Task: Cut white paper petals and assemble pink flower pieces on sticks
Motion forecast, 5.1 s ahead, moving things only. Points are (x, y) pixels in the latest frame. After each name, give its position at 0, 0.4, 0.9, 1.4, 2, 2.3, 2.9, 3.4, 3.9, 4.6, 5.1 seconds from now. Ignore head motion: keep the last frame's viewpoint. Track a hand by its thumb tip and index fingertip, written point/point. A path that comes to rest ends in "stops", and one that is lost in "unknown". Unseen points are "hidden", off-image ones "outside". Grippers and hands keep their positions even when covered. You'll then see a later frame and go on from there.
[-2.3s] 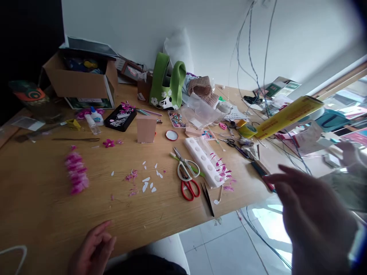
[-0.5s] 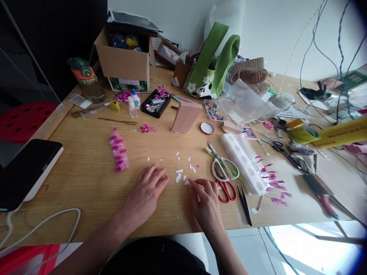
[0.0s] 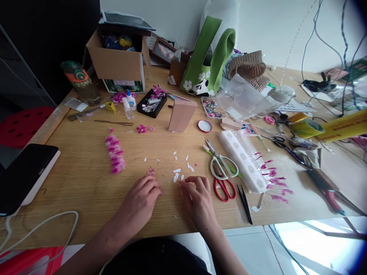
white-handled scissors: (220, 162) (220, 162) (220, 162) (220, 162) (220, 162) (220, 162) (220, 162) (220, 162) (216, 159) (219, 178) (220, 193)
white paper petal: (177, 170) (177, 170) (177, 170) (177, 170) (177, 170) (177, 170) (167, 167) (164, 169) stops
left hand: (156, 192)/(162, 196) (162, 182)/(165, 187) (164, 170)/(167, 171) (170, 172)/(169, 168) (165, 170)/(167, 169) (164, 170)/(167, 169) (167, 171)/(167, 173) (165, 171)/(163, 174) (165, 171)/(160, 171) stops
right hand: (186, 187)/(179, 182) (183, 169)/(179, 170) (183, 168)/(179, 171) (183, 165)/(183, 167) (180, 172)/(179, 172) (182, 171)/(180, 173) (168, 171)/(170, 174) (223, 163)/(220, 161) (218, 164)/(222, 165) (225, 180)/(207, 177) (212, 200)/(210, 191)

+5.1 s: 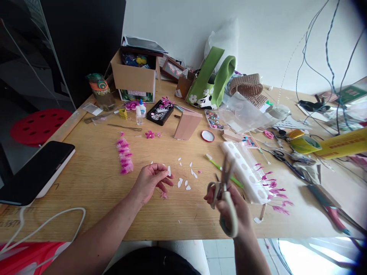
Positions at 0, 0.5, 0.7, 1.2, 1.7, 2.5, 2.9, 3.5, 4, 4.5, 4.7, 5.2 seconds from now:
white-handled scissors: (224, 195) (187, 211) stops
right hand: (217, 202)/(215, 194) (193, 221)/(188, 211) (192, 219)/(186, 212) (192, 220)/(187, 212) (196, 218)/(190, 211) (195, 164)/(191, 165) (193, 163)/(191, 165) (193, 158)/(191, 161) (175, 170)/(169, 166) (174, 169)/(173, 161) (173, 170)/(172, 162) (176, 166)/(173, 165)

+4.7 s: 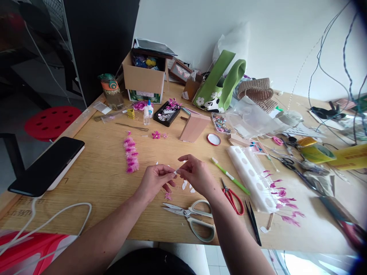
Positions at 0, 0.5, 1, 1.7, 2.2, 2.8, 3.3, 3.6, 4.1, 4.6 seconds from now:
white paper petal: (175, 173) (175, 170) (175, 173) (174, 173) (174, 172) (172, 167) (171, 166) (171, 166) (172, 166) (173, 169)
left hand: (179, 175)/(176, 173) (177, 173)/(174, 171) (177, 171)/(175, 171) (178, 175)/(174, 174) (179, 175)/(173, 173) (175, 171)/(169, 170) (175, 171)/(170, 170) (174, 171)/(169, 170) (175, 171)/(171, 171) (176, 172)/(172, 172)
right hand: (179, 171)/(178, 163) (182, 167)/(179, 167) (178, 170)/(177, 174) (177, 171)/(175, 172) (175, 171)/(176, 168) stops

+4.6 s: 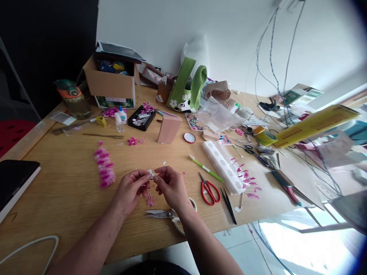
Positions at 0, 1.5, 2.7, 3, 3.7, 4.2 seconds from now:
white-handled scissors: (171, 215) (176, 215) (161, 203) (156, 205) stops
white paper petal: (151, 173) (132, 163) (143, 169) (143, 172) stops
left hand: (154, 176)/(150, 177) (135, 164)/(133, 163) (146, 172)/(144, 171) (146, 173)/(144, 174) (145, 174)/(144, 177) (146, 174)/(144, 178)
right hand: (154, 176)/(155, 173) (191, 222)/(180, 213) (149, 208)/(158, 211) (147, 208)/(151, 215) (147, 208)/(152, 216) (149, 208)/(154, 218)

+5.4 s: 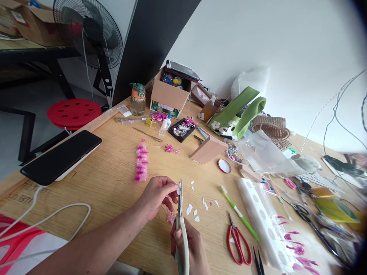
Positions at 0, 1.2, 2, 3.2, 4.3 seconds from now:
white paper petal: (178, 189) (178, 192) (179, 193) (179, 194) (180, 196)
left hand: (181, 186)/(177, 191) (182, 188)/(177, 192) (182, 189)/(178, 193) (183, 191)/(178, 195) (183, 193)/(179, 197)

